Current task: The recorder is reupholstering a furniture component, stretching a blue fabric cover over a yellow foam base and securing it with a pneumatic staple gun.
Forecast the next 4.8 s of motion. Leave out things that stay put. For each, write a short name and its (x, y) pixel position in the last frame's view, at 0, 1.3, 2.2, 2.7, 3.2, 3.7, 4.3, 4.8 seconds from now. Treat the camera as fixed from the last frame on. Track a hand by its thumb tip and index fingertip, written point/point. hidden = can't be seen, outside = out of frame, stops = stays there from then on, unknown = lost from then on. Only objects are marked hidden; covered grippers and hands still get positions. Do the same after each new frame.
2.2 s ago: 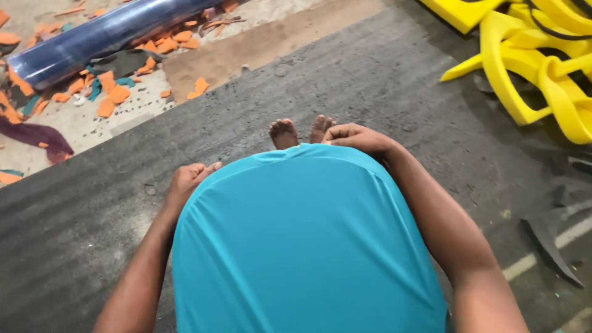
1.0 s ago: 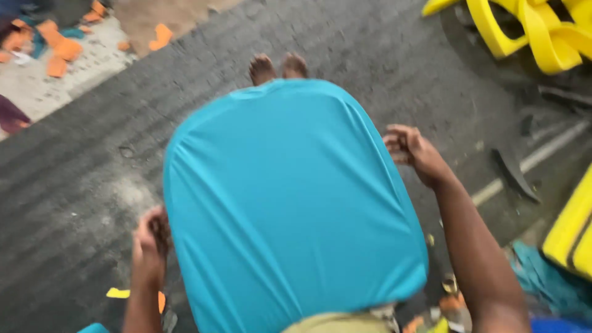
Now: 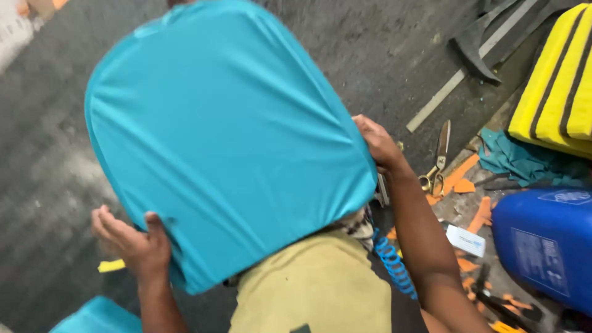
seat cushion with blue fabric cover and plywood base: (231, 143) (237, 127) (245, 146) (295, 115) (264, 142) (255, 151) (256, 167) (276, 182)
left hand: (154, 212)/(128, 209) (350, 161)/(343, 104) (377, 210)/(387, 156) (162, 223)/(170, 220) (196, 236)/(205, 233) (178, 240)/(201, 240) (146, 212)/(164, 213) (128, 135)/(153, 140)
right hand: (359, 120)/(342, 124) (348, 117)/(343, 126) (355, 133)/(347, 148) (376, 113)/(379, 82) (340, 104)/(342, 78) (331, 121)/(339, 93) (338, 117)/(339, 86) (323, 53)/(301, 70)

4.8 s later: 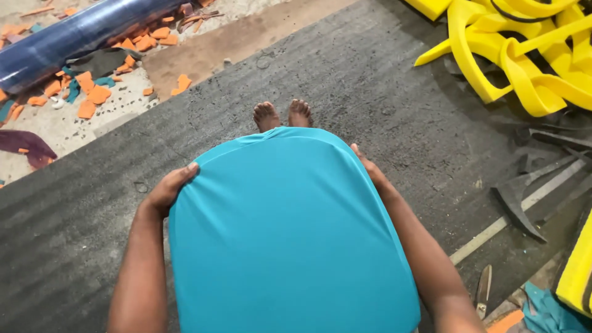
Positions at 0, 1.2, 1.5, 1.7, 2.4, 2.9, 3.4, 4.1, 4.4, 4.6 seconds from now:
seat cushion with blue fabric cover and plywood base: (291, 240) (300, 211) (304, 202) (307, 219) (312, 207) (294, 199) (296, 198) (290, 195) stops
left hand: (192, 165)/(205, 175) (247, 147)/(240, 108) (253, 184)/(276, 118) (271, 194)/(308, 157) (282, 171)/(280, 156) (271, 191)/(270, 150) (287, 191)/(281, 149) (292, 193)/(301, 155) (289, 195)/(298, 154) (286, 193)/(285, 150)
right hand: (357, 148)/(336, 155) (412, 167)/(382, 124) (368, 278)/(384, 215) (327, 310)/(358, 256) (330, 167)/(332, 164) (315, 156)/(328, 159) (314, 154)/(324, 160) (307, 146)/(311, 165) (305, 147)/(311, 164) (309, 149)/(305, 156)

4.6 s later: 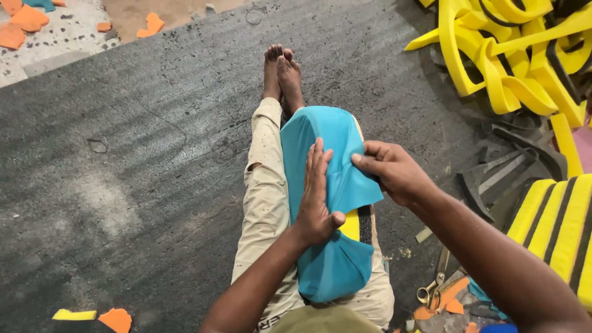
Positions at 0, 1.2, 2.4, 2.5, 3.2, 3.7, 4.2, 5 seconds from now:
seat cushion with blue fabric cover and plywood base: (329, 203) (324, 186) (272, 184) (271, 186) (285, 176) (295, 185) (294, 180) (293, 176)
teal pneumatic staple gun: (385, 270) (385, 270) (385, 270) (385, 270) (385, 238) (358, 166) (403, 177) (430, 221)
left hand: (342, 212)/(332, 152) (286, 174)/(280, 144) (256, 174)/(210, 134) (256, 173)/(213, 133) (275, 167)/(229, 124) (282, 176)/(243, 129) (290, 175)/(245, 128) (234, 181)/(249, 145)
right hand: (355, 151)/(347, 158) (381, 162)/(372, 172) (278, 177)/(277, 187) (291, 182)/(288, 185) (371, 240)/(377, 238) (322, 188)/(317, 173) (373, 189)/(376, 179) (294, 178)/(296, 187)

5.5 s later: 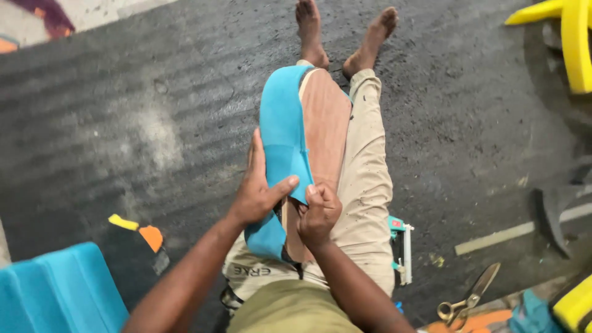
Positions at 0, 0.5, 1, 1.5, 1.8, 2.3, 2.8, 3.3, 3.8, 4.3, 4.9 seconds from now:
seat cushion with blue fabric cover and plywood base: (301, 162) (295, 156) (299, 160) (302, 165) (300, 166) (303, 168) (307, 155) (357, 171) (354, 175) (347, 167) (345, 173)
teal pneumatic staple gun: (400, 239) (400, 239) (420, 221) (356, 196) (350, 197) (391, 212) (393, 242) stops
left hand: (292, 178)/(254, 132) (293, 173)/(253, 127) (296, 178)/(260, 130) (297, 188)/(263, 134) (298, 189)/(262, 134) (308, 196)/(269, 136) (249, 201)/(271, 169) (295, 208)/(343, 172) (319, 245)/(352, 189) (366, 227)/(396, 200) (375, 221)/(373, 213)
right hand: (312, 188)/(310, 203) (384, 213)/(386, 216) (400, 227)/(406, 231) (335, 214)/(336, 192) (334, 216)/(334, 196) (374, 222)/(377, 206) (384, 227)/(392, 221) (383, 245)/(391, 243) (388, 251)/(398, 254) (377, 242)/(404, 231) (343, 247)/(361, 262)

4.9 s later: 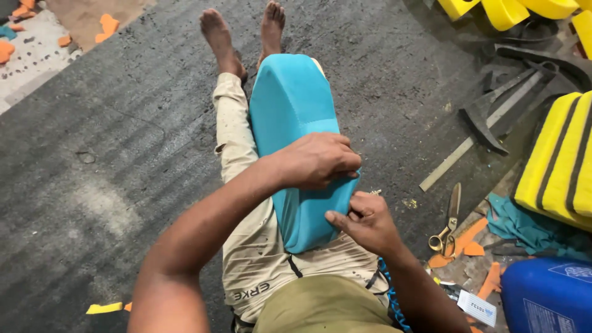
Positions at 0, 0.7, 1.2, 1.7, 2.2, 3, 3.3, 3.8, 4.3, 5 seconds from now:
seat cushion with blue fabric cover and plywood base: (303, 150) (257, 146) (245, 139) (247, 139) (243, 142) (242, 140) (245, 136) (248, 135) (246, 139) (253, 143)
teal pneumatic staple gun: (370, 190) (370, 190) (370, 190) (370, 190) (370, 190) (391, 186) (341, 161) (295, 168) (372, 166) (376, 189)
left hand: (347, 179)/(343, 173) (297, 164)/(283, 157) (234, 201)/(203, 152) (253, 190)/(202, 170) (248, 179)/(194, 166) (252, 177)/(196, 163) (254, 178)/(196, 163) (257, 183)/(199, 162) (265, 180)/(209, 160) (267, 184)/(216, 153)
right hand: (330, 216)/(352, 221) (293, 209)/(303, 210) (284, 177)/(296, 191) (273, 175)/(283, 188) (335, 167)/(337, 160) (381, 192)/(384, 189) (340, 182)/(334, 170) (307, 191)/(299, 178) (367, 176)/(379, 164) (257, 150)/(264, 156)

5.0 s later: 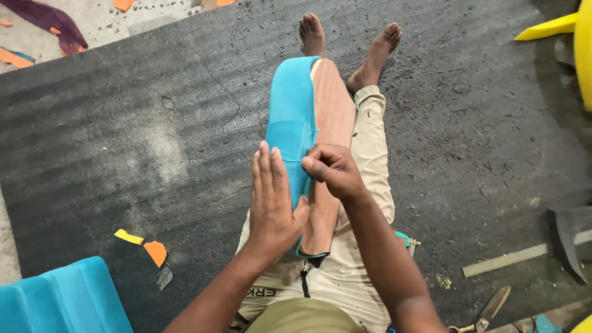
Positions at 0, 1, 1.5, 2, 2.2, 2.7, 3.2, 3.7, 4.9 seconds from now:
seat cushion with blue fabric cover and plywood base: (307, 155) (315, 168) (307, 161) (308, 153) (306, 159) stops
teal pneumatic staple gun: (404, 245) (404, 245) (404, 245) (403, 241) (422, 236) (333, 172) (331, 167) (332, 165) (334, 170)
left hand: (303, 199)/(270, 151) (302, 201)/(275, 156) (291, 163)/(255, 129) (295, 156)/(258, 120) (296, 162)/(259, 124) (296, 164)/(259, 124) stops
right hand: (308, 163)/(312, 171) (306, 166)/(310, 174) (322, 176)/(324, 174) (395, 244)/(402, 249) (406, 236)/(412, 235) (331, 196)/(330, 180) (328, 191)/(323, 178) (330, 189)/(323, 168) (325, 192)/(322, 183)

